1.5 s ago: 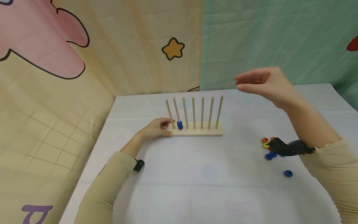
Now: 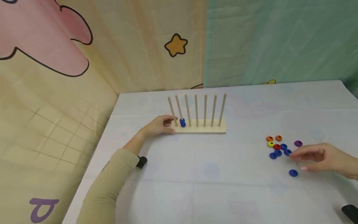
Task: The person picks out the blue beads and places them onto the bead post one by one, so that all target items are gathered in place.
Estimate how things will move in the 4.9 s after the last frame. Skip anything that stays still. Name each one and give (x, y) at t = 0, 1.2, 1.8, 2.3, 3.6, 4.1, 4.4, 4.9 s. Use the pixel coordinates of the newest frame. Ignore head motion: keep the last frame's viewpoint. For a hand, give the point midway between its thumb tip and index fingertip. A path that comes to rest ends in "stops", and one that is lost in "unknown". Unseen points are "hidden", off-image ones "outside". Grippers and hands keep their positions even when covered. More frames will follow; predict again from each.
blue bead: (293, 173) (292, 172) (284, 142) (270, 126) (251, 103) (242, 99) (237, 98) (231, 95)
right hand: (296, 162) (292, 173) (283, 143) (269, 128) (250, 104) (241, 100) (236, 99) (230, 95)

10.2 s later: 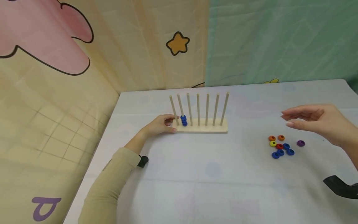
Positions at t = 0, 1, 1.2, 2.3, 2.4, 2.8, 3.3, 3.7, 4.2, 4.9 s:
blue bead: (290, 152) (290, 152) (290, 152) (290, 151) (290, 151) (289, 151) (289, 144) (286, 135) (276, 119) (248, 100)
right hand: (286, 118) (300, 145) (299, 149) (291, 152) (290, 152) (290, 152) (290, 145) (287, 135) (277, 120) (248, 102)

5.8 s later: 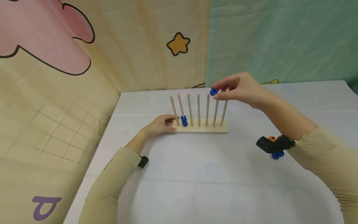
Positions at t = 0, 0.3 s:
blue bead: (214, 92) (204, 91)
right hand: (212, 93) (203, 91)

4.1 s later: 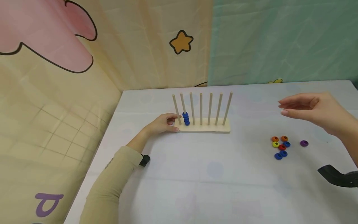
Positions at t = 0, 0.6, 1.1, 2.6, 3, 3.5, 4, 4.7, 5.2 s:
blue bead: (286, 144) (286, 144) (286, 144) (287, 144) (288, 144) (287, 138) (277, 124) (257, 101) (243, 91)
right hand: (281, 108) (295, 127) (296, 139) (287, 146) (288, 146) (287, 140) (278, 125) (257, 104) (242, 92)

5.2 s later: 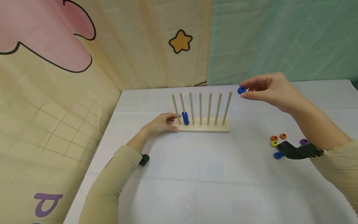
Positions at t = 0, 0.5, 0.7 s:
blue bead: (242, 90) (221, 85) (209, 87)
right hand: (241, 91) (220, 87) (209, 87)

